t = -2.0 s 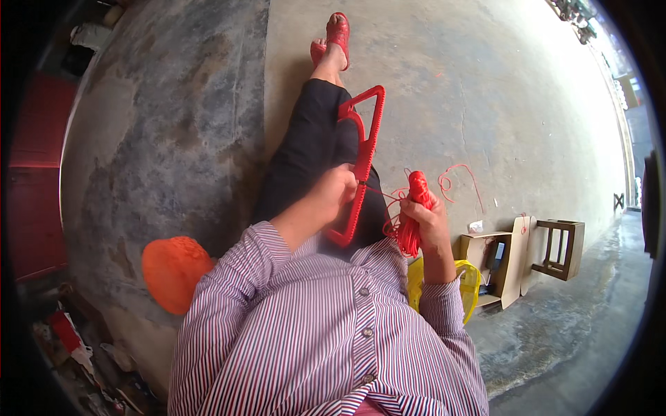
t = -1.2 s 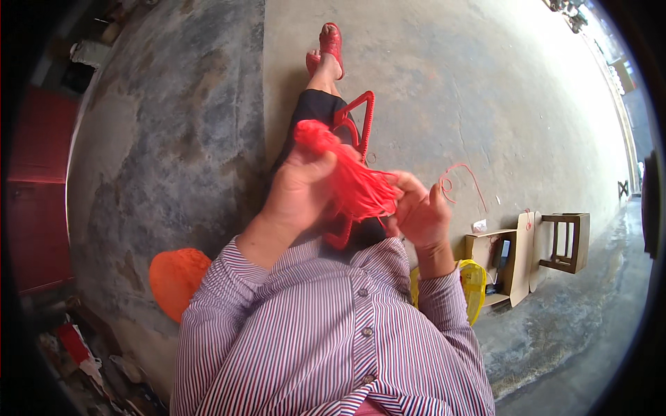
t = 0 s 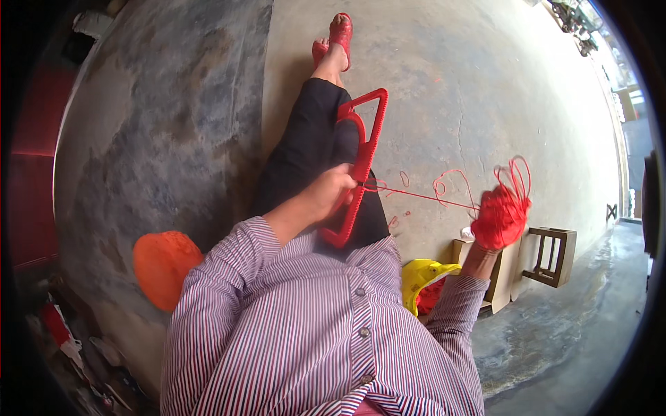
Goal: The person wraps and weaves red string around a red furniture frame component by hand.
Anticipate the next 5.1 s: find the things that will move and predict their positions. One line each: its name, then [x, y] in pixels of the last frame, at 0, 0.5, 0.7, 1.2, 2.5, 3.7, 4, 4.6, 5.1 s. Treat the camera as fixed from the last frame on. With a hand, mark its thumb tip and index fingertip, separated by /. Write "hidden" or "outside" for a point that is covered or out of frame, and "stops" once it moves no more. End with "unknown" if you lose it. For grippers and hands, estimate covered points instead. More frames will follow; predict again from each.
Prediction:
red square frame with inner ring: [363, 162] [362, 165] [365, 166] [369, 145] [365, 154] [357, 169] [356, 165] [360, 170] [353, 168]
bundle of red string: [502, 213] [400, 207] [415, 214] [438, 244] hidden [398, 232] [414, 217] [258, 121] [337, 207]
left hand: [352, 184]/[366, 175] [356, 185]/[367, 173] [356, 186]/[366, 175] [368, 176]/[368, 166] [353, 180]/[348, 177] [348, 190]/[356, 181] [346, 167]/[353, 168] [245, 104]/[264, 102] [323, 210]/[325, 197]
right hand: [521, 221]/[514, 188] [411, 193]/[399, 190] [422, 202]/[410, 202] [449, 258]/[432, 228] [348, 207]/[351, 186] [389, 216]/[391, 221] [419, 197]/[405, 195] [409, 225]/[382, 211] [349, 226]/[351, 204]

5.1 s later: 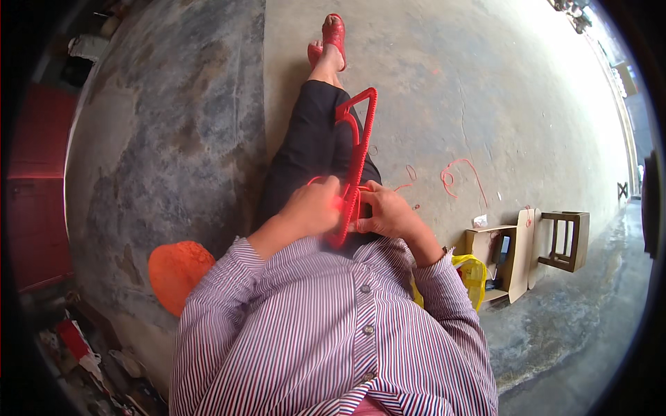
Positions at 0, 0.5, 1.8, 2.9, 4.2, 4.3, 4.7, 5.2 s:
red square frame with inner ring: [356, 164] [359, 165] [361, 143] [355, 160] [364, 170] [364, 169] [416, 174] [351, 168]
bundle of red string: [342, 205] [480, 188] [433, 251] [458, 207] [438, 220] [435, 222] [451, 221] [436, 212]
left hand: [328, 208]/[330, 195] [346, 187]/[354, 173] [378, 201]/[369, 157] [335, 165]/[344, 151] [359, 197]/[360, 186] [362, 200]/[362, 185] [408, 218]/[402, 193] [350, 217]/[342, 195]
right hand: [355, 223]/[356, 201] [502, 213]/[487, 174] [452, 265]/[418, 237] [463, 214]/[455, 178] [441, 207]/[441, 204] [438, 209]/[437, 206] [456, 209]/[448, 202] [442, 197]/[435, 185]

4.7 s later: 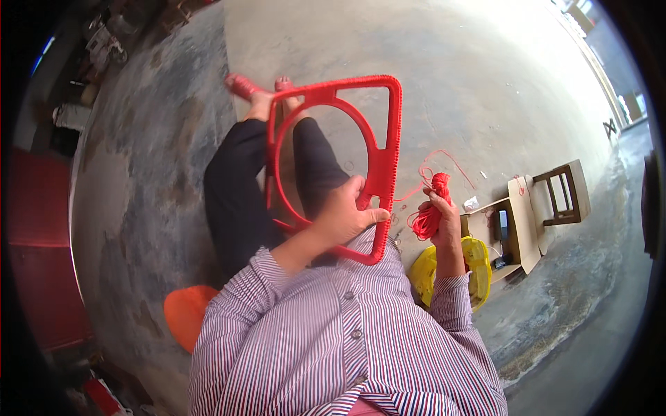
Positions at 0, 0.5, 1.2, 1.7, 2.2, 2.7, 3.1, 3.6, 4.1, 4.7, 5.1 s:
red square frame with inner ring: [381, 173] [317, 184] [299, 207] [290, 198] [297, 207] [288, 187] [282, 180] [307, 212] [305, 208] [314, 207] [308, 205]
bundle of red string: [432, 208] [412, 203] [331, 231] [335, 233] [345, 240] [342, 234] [333, 242] [381, 203] [320, 190] [281, 234] [311, 251]
left hand: [383, 214]/[372, 193] [326, 225]/[314, 207] [309, 226]/[312, 226] [299, 217]/[301, 216] [304, 232]/[309, 229] [298, 205]/[298, 207] [297, 200]/[297, 201] [312, 235]/[318, 230] [277, 213]/[297, 212] [282, 251]/[288, 220] [302, 262]/[299, 221]
right hand: [432, 195]/[425, 191] [412, 187]/[404, 178] [318, 226]/[313, 225] [321, 234]/[317, 233] [335, 244]/[337, 241] [328, 229]/[322, 227] [319, 250]/[317, 247] [375, 192]/[366, 185] [332, 208]/[312, 188] [323, 255]/[309, 248] [346, 236]/[341, 221]

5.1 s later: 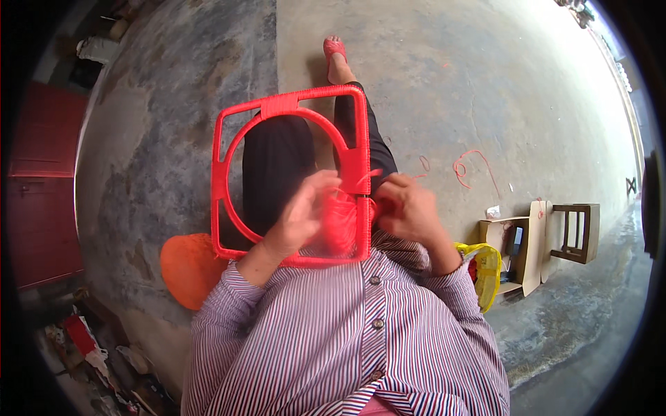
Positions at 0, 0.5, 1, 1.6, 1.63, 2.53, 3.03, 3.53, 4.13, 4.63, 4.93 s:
bundle of red string: [343, 218] [507, 168] [426, 215] [464, 196] [466, 193] [337, 219] [410, 231] [452, 205] [421, 227] [419, 163] [315, 189]
left hand: [334, 229]/[340, 185] [348, 193]/[353, 195] [349, 202]/[350, 205] [349, 203]/[343, 190] [346, 203]/[339, 185] [326, 219]/[323, 213] [326, 206]/[331, 194] [342, 199]/[346, 191] [343, 199]/[351, 204] [320, 181]/[332, 188] [306, 189]/[328, 189]
right hand: [380, 211]/[379, 195] [531, 191]/[519, 154] [440, 205]/[417, 182] [461, 183]/[458, 176] [470, 180]/[465, 171] [342, 221]/[335, 190] [418, 230]/[425, 214] [450, 186]/[445, 173] [406, 214]/[412, 217] [411, 166]/[413, 148] [362, 207]/[351, 188]

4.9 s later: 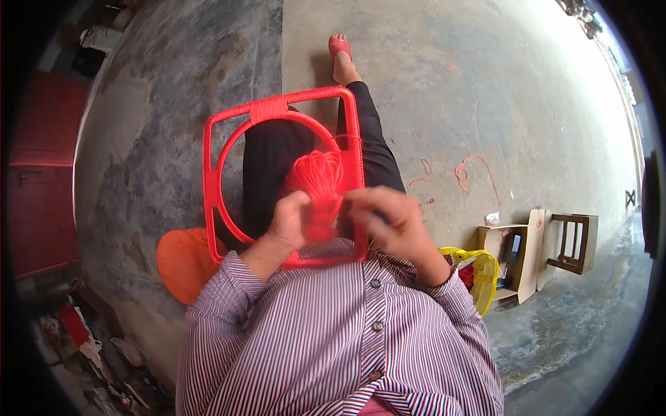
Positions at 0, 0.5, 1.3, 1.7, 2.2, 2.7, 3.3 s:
bundle of red string: [317, 190] [329, 215] [407, 189] [493, 199] [421, 203] [445, 232] [429, 218]
left hand: [309, 190]/[331, 191] [338, 215]/[337, 204] [339, 214]/[344, 185] [346, 216]/[350, 194] [352, 208]/[353, 202] [351, 201]/[352, 197] [352, 196]/[349, 210]
right hand: [365, 212]/[356, 192] [360, 231]/[345, 221] [452, 168]/[434, 162] [524, 172]/[507, 161] [412, 188]/[415, 183] [436, 222]/[441, 213] [424, 195]/[418, 195]

